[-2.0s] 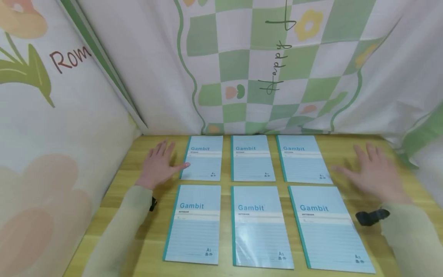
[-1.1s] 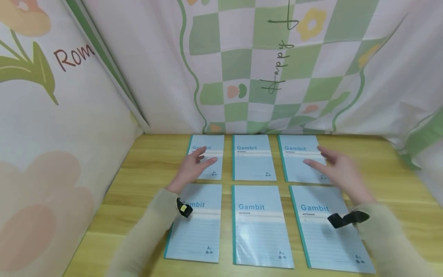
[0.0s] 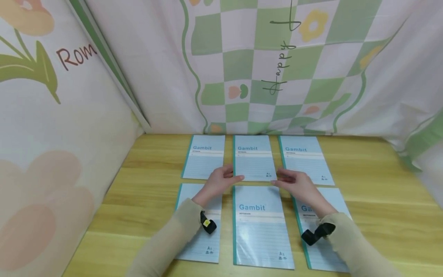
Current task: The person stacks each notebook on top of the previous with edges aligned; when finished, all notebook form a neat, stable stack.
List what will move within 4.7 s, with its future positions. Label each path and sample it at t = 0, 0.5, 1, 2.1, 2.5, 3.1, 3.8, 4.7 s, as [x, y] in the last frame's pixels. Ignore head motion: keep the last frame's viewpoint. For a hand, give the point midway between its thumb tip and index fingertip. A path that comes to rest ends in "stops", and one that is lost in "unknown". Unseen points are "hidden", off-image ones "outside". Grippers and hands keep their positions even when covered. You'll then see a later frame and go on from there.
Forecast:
light blue Gambit notebook: [254, 158] [254, 158] [254, 157] [254, 156] [253, 158] [244, 159] [227, 163] [207, 157]
left hand: [247, 170] [247, 169] [246, 166] [249, 167] [246, 168] [231, 171] [213, 175] [193, 170]
right hand: [284, 174] [282, 174] [282, 174] [288, 170] [286, 171] [274, 174] [256, 177] [233, 169]

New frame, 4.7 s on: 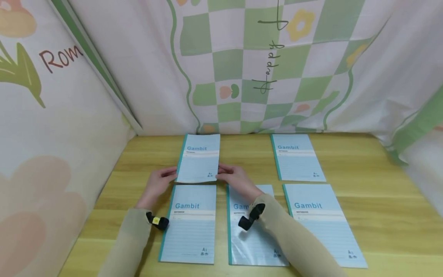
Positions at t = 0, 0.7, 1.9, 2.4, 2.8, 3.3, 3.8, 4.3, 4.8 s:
left hand: [186, 171] [185, 168] [186, 169] [185, 167] [181, 171] [179, 191] [176, 208] [177, 211] [180, 206]
right hand: [226, 169] [224, 168] [223, 170] [222, 169] [224, 172] [227, 195] [228, 214] stops

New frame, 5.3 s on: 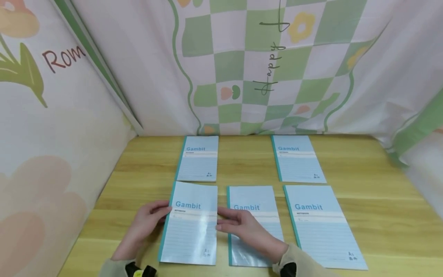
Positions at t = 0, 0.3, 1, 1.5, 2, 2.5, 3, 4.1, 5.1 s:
light blue Gambit notebook: [190, 222] [190, 222] [195, 204] [199, 196] [203, 179] [200, 175] [200, 166] [198, 158] [198, 158]
left hand: [180, 205] [181, 208] [182, 193] [186, 186] [190, 194] [188, 193] [188, 183] [187, 169] [186, 170]
right hand: [227, 215] [226, 215] [229, 210] [232, 203] [235, 188] [231, 182] [228, 180] [224, 170] [224, 171]

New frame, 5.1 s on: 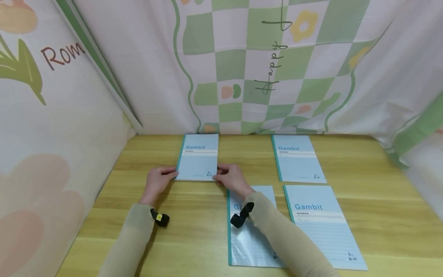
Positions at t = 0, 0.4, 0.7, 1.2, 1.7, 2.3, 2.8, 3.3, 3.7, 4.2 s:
left hand: [186, 170] [186, 170] [186, 167] [203, 177] [223, 201] [236, 218] [239, 219] [239, 215] [239, 210] [241, 204]
right hand: [224, 170] [224, 171] [227, 165] [246, 164] [274, 178] [283, 201] stops

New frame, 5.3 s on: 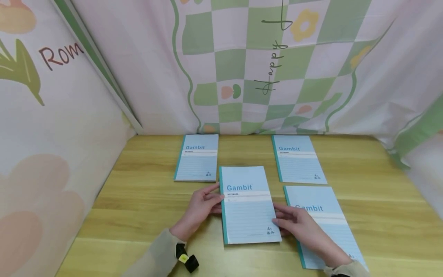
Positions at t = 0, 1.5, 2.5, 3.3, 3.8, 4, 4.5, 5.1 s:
light blue Gambit notebook: [248, 204] [239, 181] [202, 155] [197, 156] stops
left hand: [231, 189] [224, 195] [188, 170] [184, 168] [185, 168] [184, 168] [185, 168] [181, 160]
right hand: [282, 212] [270, 196] [230, 168] [223, 169] [223, 170] [223, 170] [222, 170] [229, 167]

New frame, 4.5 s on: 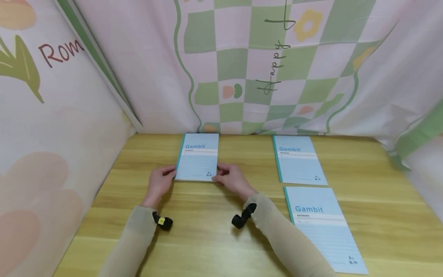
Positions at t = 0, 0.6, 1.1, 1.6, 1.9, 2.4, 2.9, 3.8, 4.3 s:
left hand: [185, 168] [181, 159] [202, 165] [235, 186] [251, 182] [276, 176] [291, 172] [292, 169] [299, 171]
right hand: [222, 170] [229, 168] [263, 165] [301, 183] [322, 184] [340, 173] stops

